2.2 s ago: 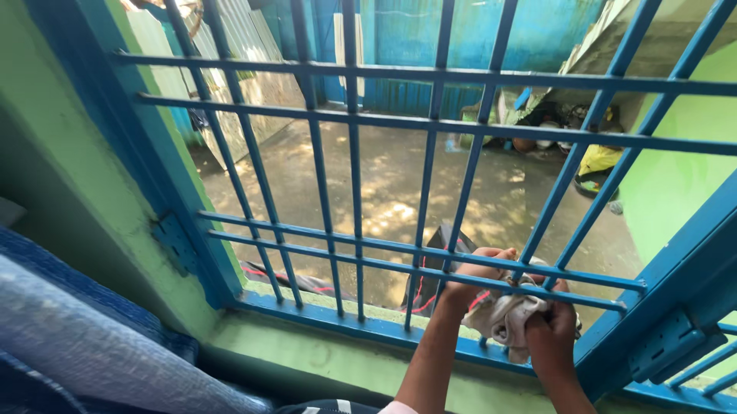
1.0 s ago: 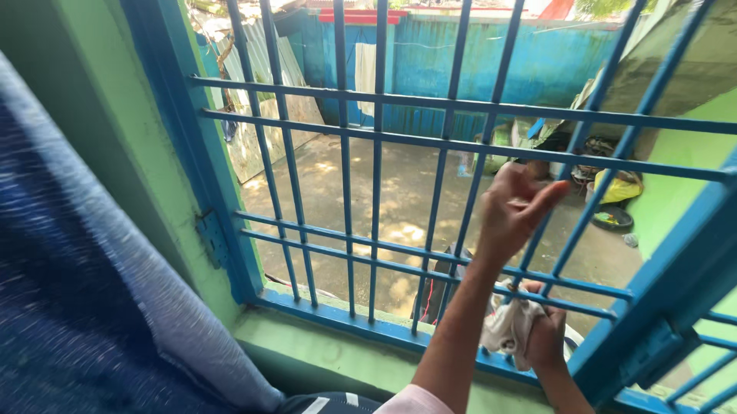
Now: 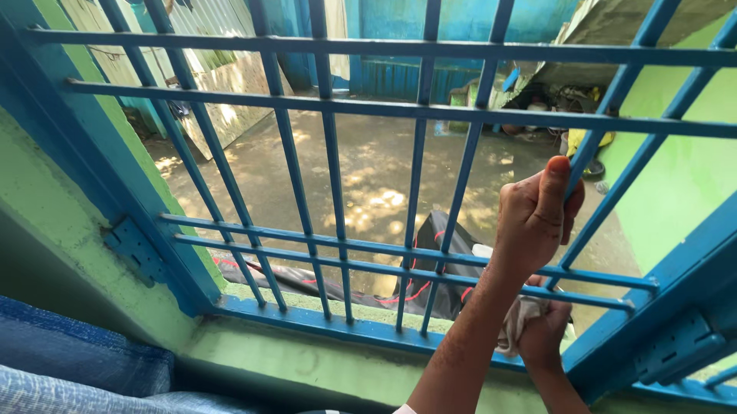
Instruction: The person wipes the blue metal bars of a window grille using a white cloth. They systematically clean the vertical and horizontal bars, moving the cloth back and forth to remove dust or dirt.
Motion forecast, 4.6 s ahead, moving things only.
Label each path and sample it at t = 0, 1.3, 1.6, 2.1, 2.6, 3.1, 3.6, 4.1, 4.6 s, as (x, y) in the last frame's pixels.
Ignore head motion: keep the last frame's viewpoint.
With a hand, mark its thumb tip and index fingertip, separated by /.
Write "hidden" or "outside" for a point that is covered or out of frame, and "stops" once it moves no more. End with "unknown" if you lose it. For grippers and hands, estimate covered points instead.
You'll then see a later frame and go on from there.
white cloth: (522, 319) (515, 322) (502, 330) (499, 324) (502, 320) (498, 317) (517, 309) (501, 324) (503, 330)
left hand: (555, 162)/(569, 213) (550, 164)/(561, 222) (547, 160)/(559, 215) (551, 163)/(562, 216) (545, 164)/(554, 217) (544, 167)/(560, 214) (541, 175)/(567, 217) (548, 159)/(558, 223) (547, 159)/(556, 219)
right hand: (528, 295)/(522, 295) (535, 291)/(526, 288) (518, 304)/(503, 302) (521, 299)/(511, 295) (521, 280)/(518, 283) (512, 293)/(512, 293) (514, 298)/(519, 313) (517, 305)/(520, 304) (532, 308)/(550, 313)

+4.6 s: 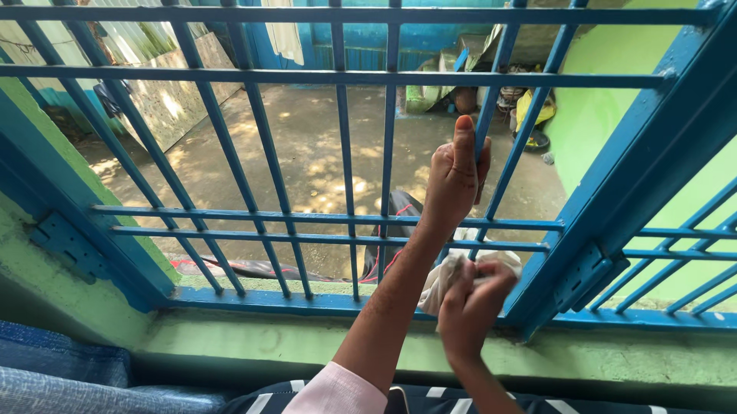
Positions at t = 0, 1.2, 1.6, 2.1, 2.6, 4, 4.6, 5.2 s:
white cloth: (442, 284) (428, 304) (433, 288) (432, 310) (439, 305) (488, 204) (508, 221) (486, 221)
right hand: (465, 261)/(480, 263) (441, 295)/(451, 268) (448, 261)/(455, 253) (441, 268)/(450, 252) (455, 275)/(454, 255) (479, 172)/(493, 181) (485, 184)/(487, 187) (477, 182)/(496, 191)

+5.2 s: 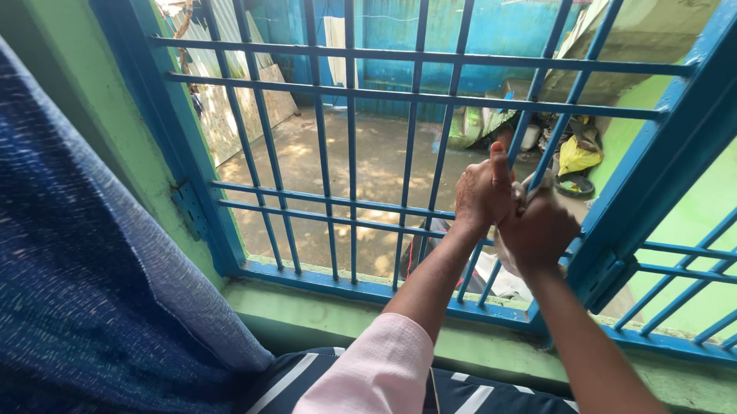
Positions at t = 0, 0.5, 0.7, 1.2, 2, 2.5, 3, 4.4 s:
white cloth: (518, 219) (543, 244) (518, 221) (534, 249) (522, 209) (491, 176) (489, 170) (475, 147)
left hand: (498, 146)/(510, 183) (499, 155)/(501, 191) (496, 157)/(501, 189) (500, 165)/(499, 189) (495, 152)/(493, 174) (500, 171)/(489, 170) (504, 174)/(494, 166) (443, 161)/(440, 139)
right hand: (514, 185)/(529, 196) (499, 200)/(504, 204) (506, 192)/(532, 196) (528, 228)/(535, 224) (526, 221)/(530, 211) (499, 146)/(549, 107) (491, 175)/(523, 154) (477, 148)/(495, 129)

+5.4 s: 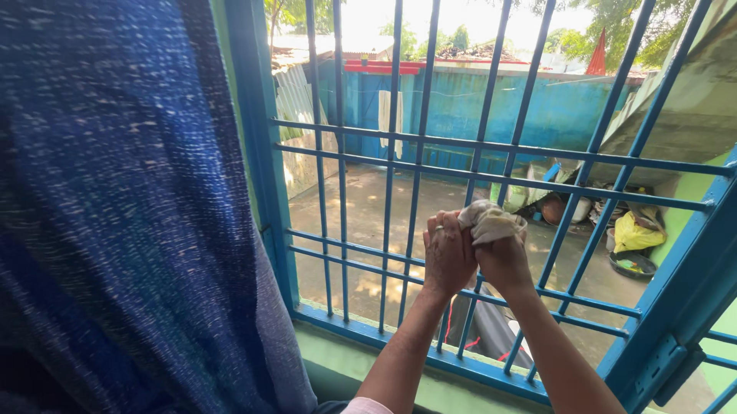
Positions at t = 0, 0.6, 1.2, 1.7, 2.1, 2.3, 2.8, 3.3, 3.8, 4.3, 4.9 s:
white cloth: (491, 223) (470, 258) (485, 226) (476, 240) (466, 257) (484, 230) (467, 251) (466, 226) (474, 220) (468, 272) (473, 276)
left hand: (469, 227)/(463, 214) (470, 254)/(460, 245) (463, 230)/(455, 235) (450, 238)/(454, 213) (450, 239)/(442, 242) (448, 242)/(443, 241) (456, 234)/(445, 240) (459, 235)/(450, 243) (458, 237)/(448, 244) (447, 231)/(444, 238) (458, 227)/(449, 232)
right hand: (479, 242)/(476, 229) (478, 266)/(482, 256) (496, 220)/(514, 195) (488, 219)/(484, 214) (467, 254)/(472, 245) (502, 213)/(494, 212) (477, 240)/(476, 237) (486, 209)/(487, 197) (496, 202)/(486, 207) (469, 271)/(492, 258) (470, 278)/(491, 260)

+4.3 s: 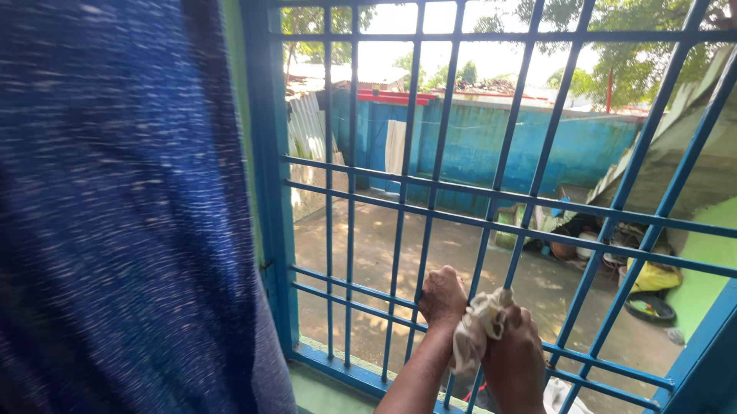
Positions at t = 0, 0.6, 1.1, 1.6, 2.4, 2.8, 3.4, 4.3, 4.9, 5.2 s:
white cloth: (479, 325) (485, 331) (508, 351) (493, 326) (506, 331) (496, 323) (500, 321) (453, 263) (458, 259) (461, 286)
left hand: (457, 276)/(453, 283) (469, 272)/(459, 277) (466, 269)/(460, 275) (464, 269)/(459, 275) (466, 270)/(459, 277) (465, 271)/(459, 276) (463, 270)/(457, 276) (460, 279)/(451, 270) (457, 285)/(448, 281) (476, 293)/(457, 273)
right hand: (481, 324)/(506, 311) (481, 333)/(506, 314) (510, 351)/(508, 347) (495, 328)/(509, 317) (502, 342)/(508, 337) (498, 325)/(505, 318) (497, 332)/(510, 327) (453, 275)/(500, 256) (442, 264)/(485, 242) (461, 301)/(476, 301)

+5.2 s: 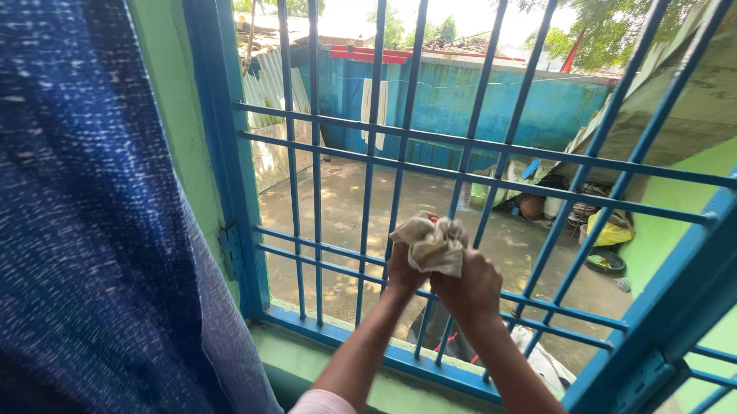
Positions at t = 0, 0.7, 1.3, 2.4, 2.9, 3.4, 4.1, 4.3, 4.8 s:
white cloth: (432, 244) (431, 288) (435, 311) (431, 267) (428, 266) (409, 287) (404, 284) (408, 278) (422, 292)
left hand: (447, 250)/(429, 231) (432, 222)/(450, 253) (472, 281)/(441, 263) (402, 257)/(394, 239) (472, 271)/(435, 249) (463, 252)/(436, 268) (474, 255)/(432, 269) (464, 265)/(437, 258) (437, 287)/(425, 265)
right hand: (431, 259)/(446, 258) (430, 279)/(436, 269) (437, 308)/(443, 288) (462, 265)/(469, 260) (461, 272)/(459, 272) (468, 277)/(452, 275) (471, 278)/(467, 282) (473, 278)/(453, 271) (473, 278)/(454, 280)

